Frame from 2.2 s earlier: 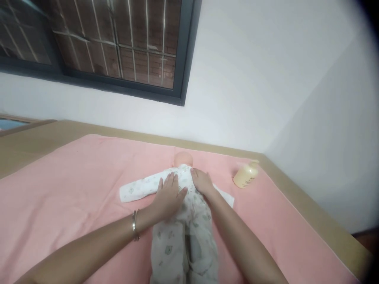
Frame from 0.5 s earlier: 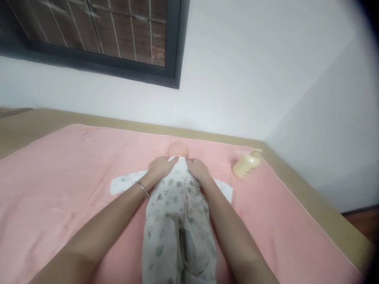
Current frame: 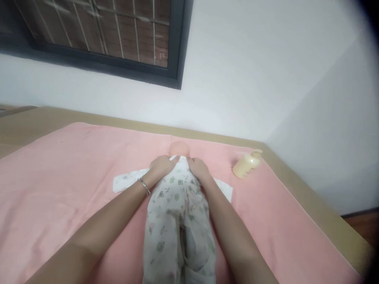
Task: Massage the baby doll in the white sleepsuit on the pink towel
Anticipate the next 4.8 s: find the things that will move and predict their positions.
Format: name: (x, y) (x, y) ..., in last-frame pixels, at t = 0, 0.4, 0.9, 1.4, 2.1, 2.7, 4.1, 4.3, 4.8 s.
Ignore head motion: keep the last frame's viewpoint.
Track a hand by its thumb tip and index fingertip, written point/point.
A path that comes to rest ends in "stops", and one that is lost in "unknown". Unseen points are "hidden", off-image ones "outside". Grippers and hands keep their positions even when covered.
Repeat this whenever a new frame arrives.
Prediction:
left hand: (179, 156)/(170, 164) (174, 155)/(170, 163) (172, 157)/(168, 160) (178, 169)/(172, 162) (176, 159)/(173, 158) (176, 162)/(170, 160) (175, 179)/(175, 171) (177, 162)/(171, 160) (178, 154)/(171, 163)
right hand: (189, 156)/(188, 165) (190, 155)/(188, 165) (179, 177)/(186, 165) (187, 166)/(190, 163) (181, 173)/(188, 163) (179, 178)/(185, 166) (182, 175)/(188, 166) (180, 184)/(186, 171) (186, 156)/(188, 164)

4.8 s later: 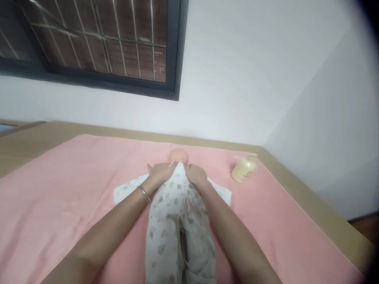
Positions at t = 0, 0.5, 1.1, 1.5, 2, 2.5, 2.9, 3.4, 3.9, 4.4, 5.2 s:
left hand: (177, 161)/(171, 170) (177, 161)/(171, 170) (178, 162)/(169, 171) (177, 162)/(169, 171) (173, 162)/(169, 168) (190, 198)/(189, 185) (232, 154)/(234, 161) (232, 144)/(238, 145) (193, 212)/(199, 210) (194, 214)/(199, 210) (192, 215)/(196, 212)
right hand: (185, 163)/(187, 171) (185, 162)/(188, 170) (186, 162)/(188, 171) (186, 162)/(188, 170) (186, 164)/(188, 168) (192, 197)/(187, 185) (252, 152)/(246, 146) (245, 136)/(241, 138) (173, 175)/(165, 166) (176, 175)/(169, 162) (172, 180)/(168, 168)

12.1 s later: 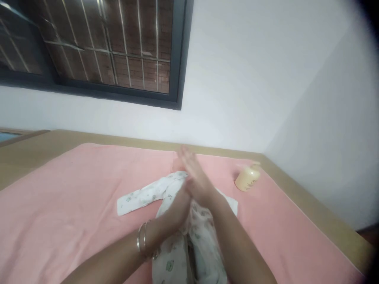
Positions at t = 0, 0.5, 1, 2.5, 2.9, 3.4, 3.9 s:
left hand: (189, 184)/(194, 169) (191, 214)/(196, 198) stops
right hand: (187, 176)/(180, 150) (172, 187)/(166, 182) (182, 188)/(173, 185) (179, 187)/(172, 177) (176, 186)/(167, 183) (179, 193)/(169, 191) (185, 190)/(176, 182)

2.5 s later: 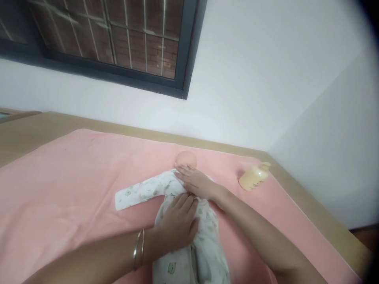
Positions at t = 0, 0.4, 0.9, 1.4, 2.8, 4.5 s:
left hand: (196, 218)/(201, 201) (195, 217)/(200, 201) (196, 219)/(201, 204) (196, 219)/(201, 201) (196, 219)/(201, 205) (181, 169)/(177, 175)
right hand: (182, 185)/(174, 174) (179, 184)/(170, 179) (183, 192)/(172, 189) (190, 189)/(179, 180) (178, 186)/(167, 186) (191, 182)/(193, 176)

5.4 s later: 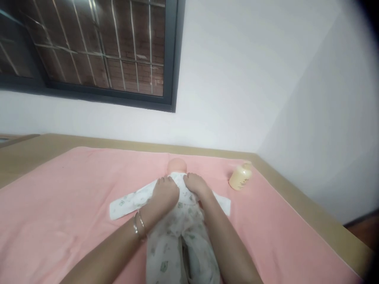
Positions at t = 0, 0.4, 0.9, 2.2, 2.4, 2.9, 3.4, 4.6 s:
left hand: (172, 190)/(172, 191) (171, 177)/(169, 182) (170, 174)/(167, 182) (177, 172)/(171, 181) (177, 172)/(171, 182) (177, 172)/(171, 182) (177, 172)/(171, 182) (169, 184)/(169, 185)
right hand: (187, 175)/(188, 179) (185, 183)/(186, 182) (185, 187)/(185, 191) (186, 173)/(186, 181) (185, 173)/(186, 181) (186, 173)/(186, 180) (186, 173)/(186, 180) (184, 180)/(186, 183)

